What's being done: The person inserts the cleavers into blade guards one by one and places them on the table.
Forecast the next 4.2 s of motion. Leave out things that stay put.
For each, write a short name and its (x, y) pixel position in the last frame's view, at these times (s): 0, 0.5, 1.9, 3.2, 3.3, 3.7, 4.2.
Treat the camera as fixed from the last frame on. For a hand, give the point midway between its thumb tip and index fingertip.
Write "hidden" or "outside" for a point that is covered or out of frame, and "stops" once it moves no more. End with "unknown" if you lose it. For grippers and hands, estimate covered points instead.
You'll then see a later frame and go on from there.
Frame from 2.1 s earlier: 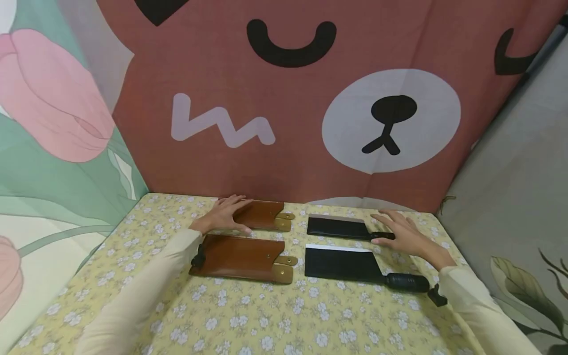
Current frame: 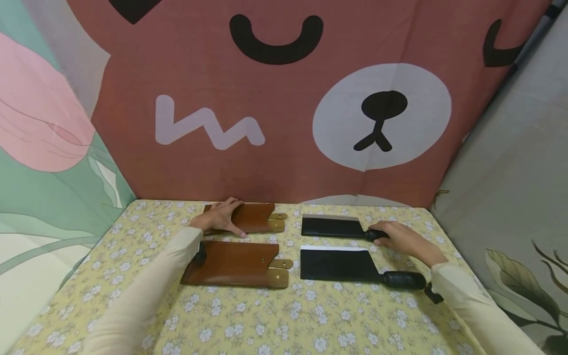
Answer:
small black cleaver: (342, 228) (342, 228) (326, 225) (314, 225) (314, 225) (314, 225) (309, 224)
right hand: (373, 236) (373, 236) (357, 234) (344, 235) (343, 234) (343, 235) (335, 234)

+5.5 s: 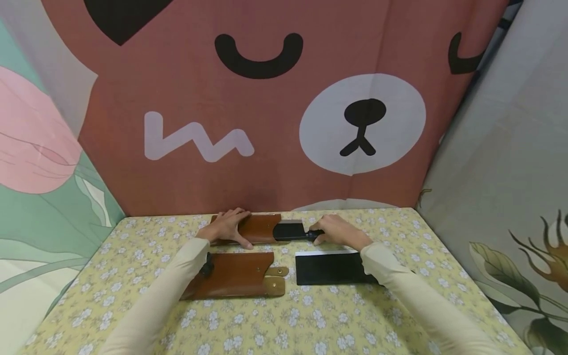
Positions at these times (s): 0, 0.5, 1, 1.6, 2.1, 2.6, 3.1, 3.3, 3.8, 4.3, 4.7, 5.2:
right hand: (313, 238) (310, 238) (307, 238) (303, 241) (303, 238) (303, 239) (303, 236) (303, 236) (296, 235) (294, 236) (295, 235) (312, 236)

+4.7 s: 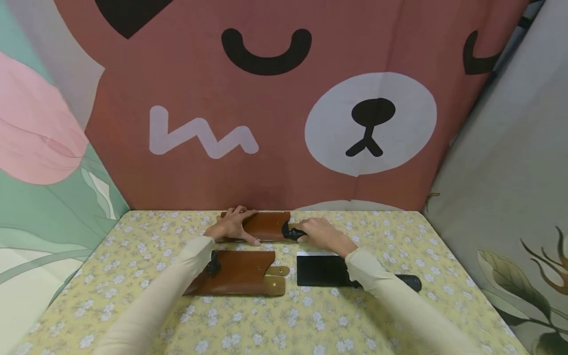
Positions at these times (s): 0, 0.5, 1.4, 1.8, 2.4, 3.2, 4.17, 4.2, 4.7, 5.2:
large black cleaver: (338, 271) (338, 271) (338, 271) (338, 271) (338, 271) (349, 271) (334, 266) (333, 266) (331, 268) (324, 266)
large brown leather blade guard: (235, 272) (235, 272) (235, 272) (235, 272) (235, 272) (241, 272) (245, 266) stops
left hand: (261, 227) (260, 226) (257, 240) (255, 251) (257, 265) (257, 276) (261, 270) stops
right hand: (298, 235) (314, 237) (350, 262) (360, 271) (374, 277) (382, 288) (365, 280) (365, 280) (362, 282) (356, 281)

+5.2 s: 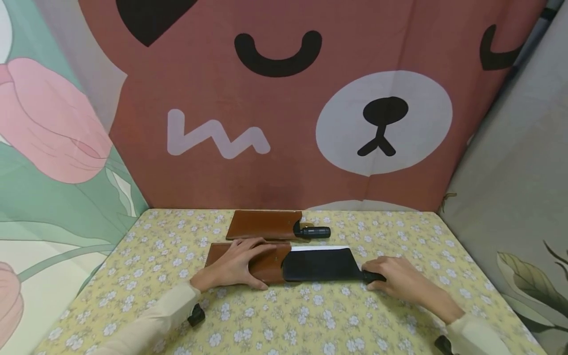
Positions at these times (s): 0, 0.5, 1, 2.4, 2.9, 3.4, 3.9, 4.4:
large black cleaver: (333, 264) (329, 263) (328, 264) (315, 261) (313, 260) (310, 261) (305, 261) (301, 264)
right hand: (367, 282) (361, 280) (369, 280) (352, 276) (348, 275) (341, 275) (329, 276) (321, 277)

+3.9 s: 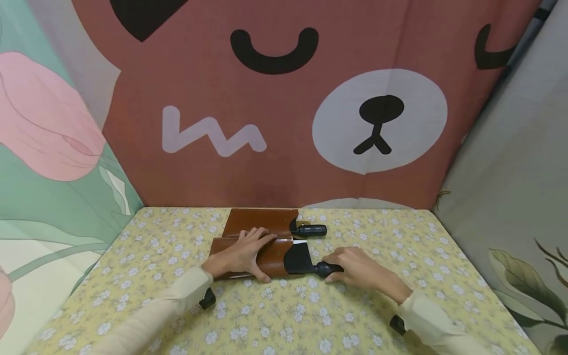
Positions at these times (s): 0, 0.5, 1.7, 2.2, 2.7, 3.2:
right hand: (325, 273) (317, 275) (317, 274) (316, 274) (313, 276) (311, 276)

